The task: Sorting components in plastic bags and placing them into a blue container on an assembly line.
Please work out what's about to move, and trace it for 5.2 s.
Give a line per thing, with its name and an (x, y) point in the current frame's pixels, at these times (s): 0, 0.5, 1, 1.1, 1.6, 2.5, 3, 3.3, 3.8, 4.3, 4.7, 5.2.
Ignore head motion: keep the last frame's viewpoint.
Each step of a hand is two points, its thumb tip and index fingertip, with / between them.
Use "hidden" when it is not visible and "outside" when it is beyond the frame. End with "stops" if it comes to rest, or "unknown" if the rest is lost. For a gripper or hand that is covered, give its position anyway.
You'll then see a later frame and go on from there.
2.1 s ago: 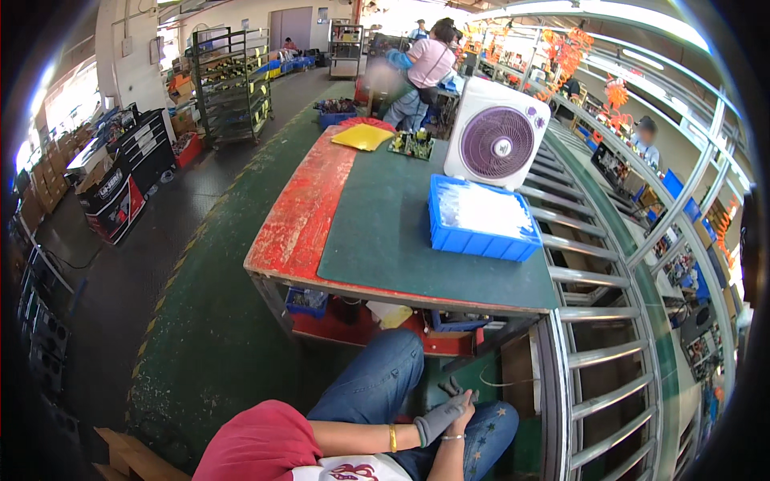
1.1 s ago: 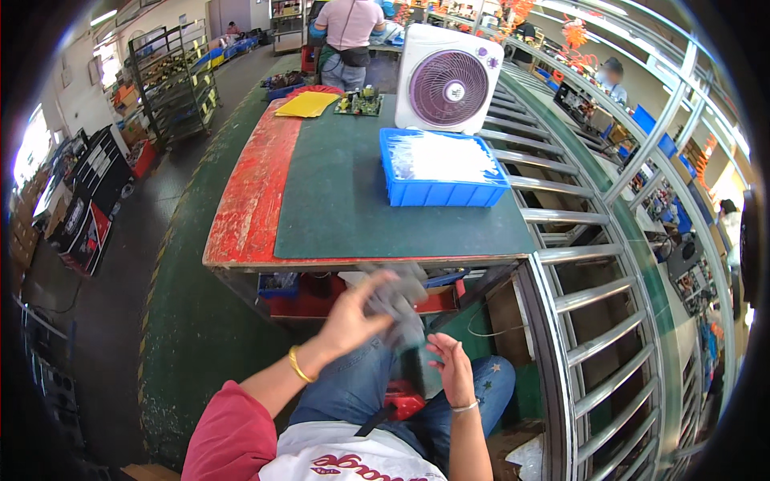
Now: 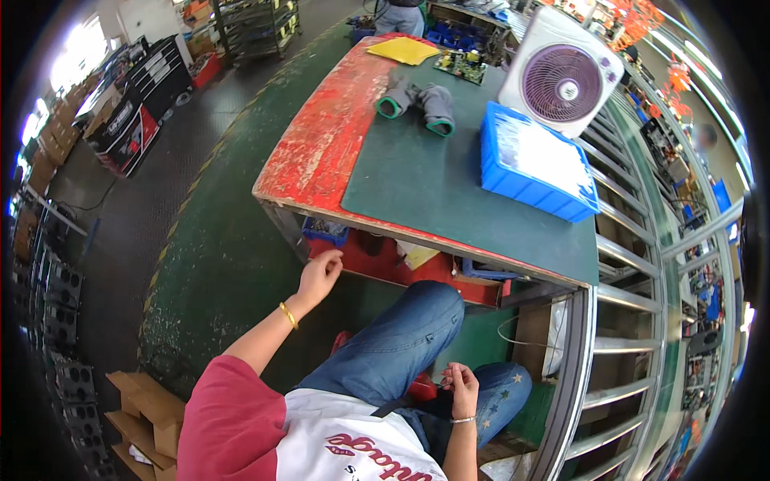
clear plastic bottle with green label: hidden hidden hidden hidden hidden hidden (384, 312) (442, 356) (458, 382) (459, 405) (556, 472) outside
gold bottle cap: hidden hidden hidden hidden hidden hidden (396, 306) (476, 360) (494, 393) (527, 385) hidden hidden
left hand: (344, 267)/(343, 256) (383, 248)/(375, 228) (402, 241)/(395, 230) (404, 240)/(398, 229) (386, 228)/(380, 215) (365, 252)/(360, 236) (399, 332)/(393, 297) (452, 376)/(466, 338) (458, 409)/(485, 374) (450, 430)/(482, 401) outside/(601, 448) unknown
right hand: (457, 366)/(450, 366) (440, 353)/(436, 357) (439, 351)/(437, 358) (439, 351)/(438, 358) (439, 351)/(436, 359) (434, 351)/(429, 359) (433, 334)/(443, 316) (459, 346)/(471, 335) (484, 378)/(487, 372) (547, 378)/(518, 374) (460, 356)/(451, 351) (448, 348)/(443, 340)

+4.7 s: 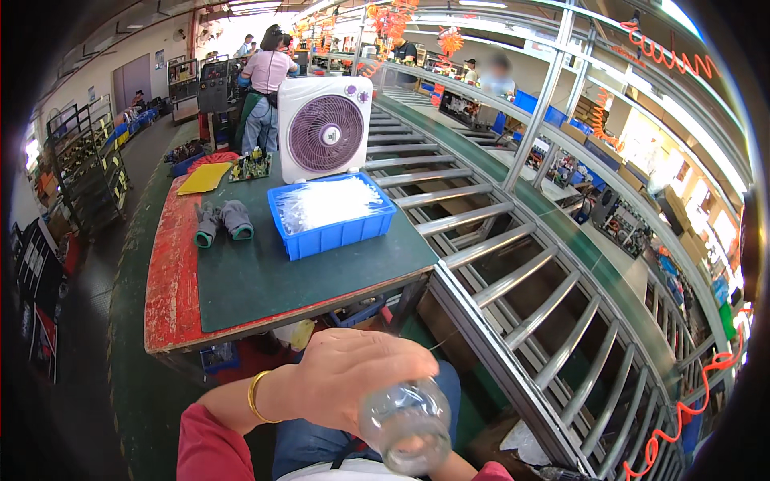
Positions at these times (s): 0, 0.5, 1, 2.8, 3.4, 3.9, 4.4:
clear plastic bottle with green label: (403, 415) (459, 398) (492, 428) outside outside outside hidden
left hand: (417, 428)/(423, 375) (478, 460)/(475, 431) outside outside unknown

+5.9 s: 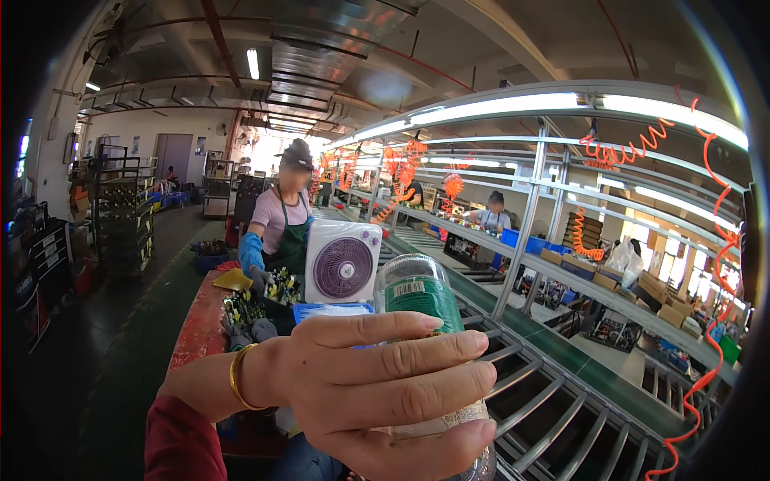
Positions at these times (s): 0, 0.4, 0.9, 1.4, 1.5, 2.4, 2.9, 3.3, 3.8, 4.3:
clear plastic bottle with green label: (431, 361) (439, 367) (439, 372) (364, 406) (352, 427) (354, 469) stops
left hand: (445, 422)/(470, 428) (460, 431)/(487, 444) (456, 438)/(484, 445) (380, 430)/(374, 392) (366, 443)/(356, 415) (365, 476)/(351, 460) stops
right hand: (367, 469)/(356, 466) (367, 465)/(353, 465) (363, 468)/(352, 468) (373, 472)/(355, 473) (373, 474)/(355, 474) (363, 480)/outside outside (366, 477)/(357, 479) stops

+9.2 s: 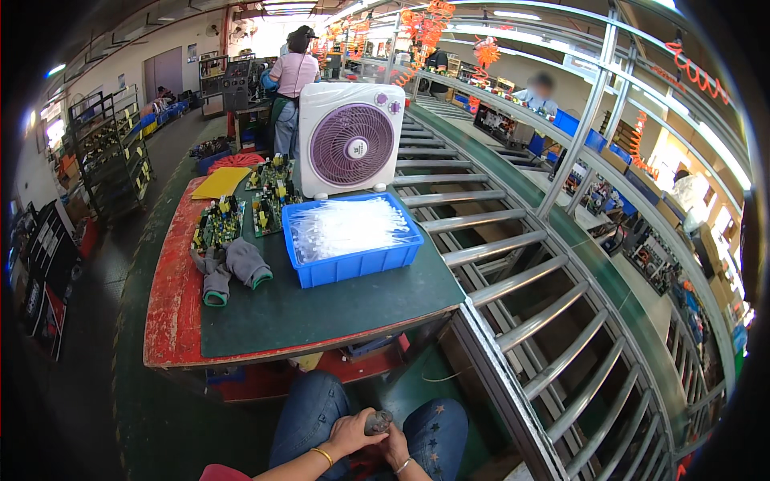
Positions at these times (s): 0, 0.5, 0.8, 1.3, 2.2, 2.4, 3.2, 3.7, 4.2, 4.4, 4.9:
clear plastic bottle with green label: (377, 423) (380, 423) (381, 424) (379, 427) (385, 437) (384, 432) (379, 423) stops
gold bottle cap: hidden hidden (411, 411) (386, 417) (393, 429) (392, 423) stops
left hand: (387, 435)/(372, 413) (387, 435)/(374, 412) (388, 435)/(375, 413) (390, 438)/(381, 413) (393, 451)/(397, 434) (394, 445)/(393, 422) (393, 434)/(383, 412) stops
right hand: (388, 418)/(377, 418) (404, 415)/(391, 414) (420, 403)/(415, 400) (378, 415)/(382, 407) (392, 428)/(386, 421) (389, 423)/(386, 415) (407, 408)/(392, 410) (400, 409)/(388, 412) (397, 411)/(387, 412) stops

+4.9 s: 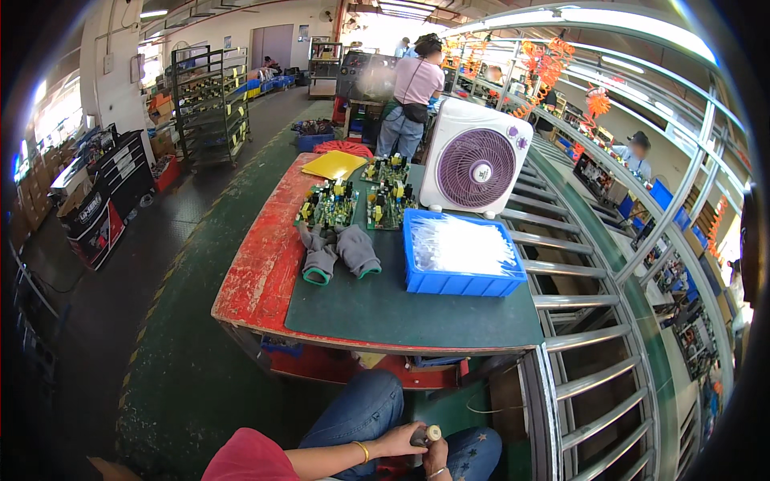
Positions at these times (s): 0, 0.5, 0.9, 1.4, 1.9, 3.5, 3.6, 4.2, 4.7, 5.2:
clear plastic bottle with green label: (421, 438) (422, 437) (422, 437) (417, 430) (331, 401) hidden hidden hidden hidden hidden
gold bottle cap: (433, 433) (434, 432) (434, 432) (426, 424) (337, 397) hidden hidden hidden hidden hidden
left hand: (426, 450)/(425, 427) (426, 450)/(426, 426) (426, 450)/(425, 426) (430, 444)/(425, 415) (353, 415)/(342, 384) (326, 355)/(315, 341) (323, 358)/(311, 342) (327, 350)/(328, 349) (342, 387)/(337, 375) (331, 313)/(330, 296)
right hand: (434, 429)/(427, 428) (430, 432)/(426, 427) (430, 432)/(425, 427) (455, 427)/(442, 427) (494, 440)/(494, 439) (483, 437)/(489, 433) stops

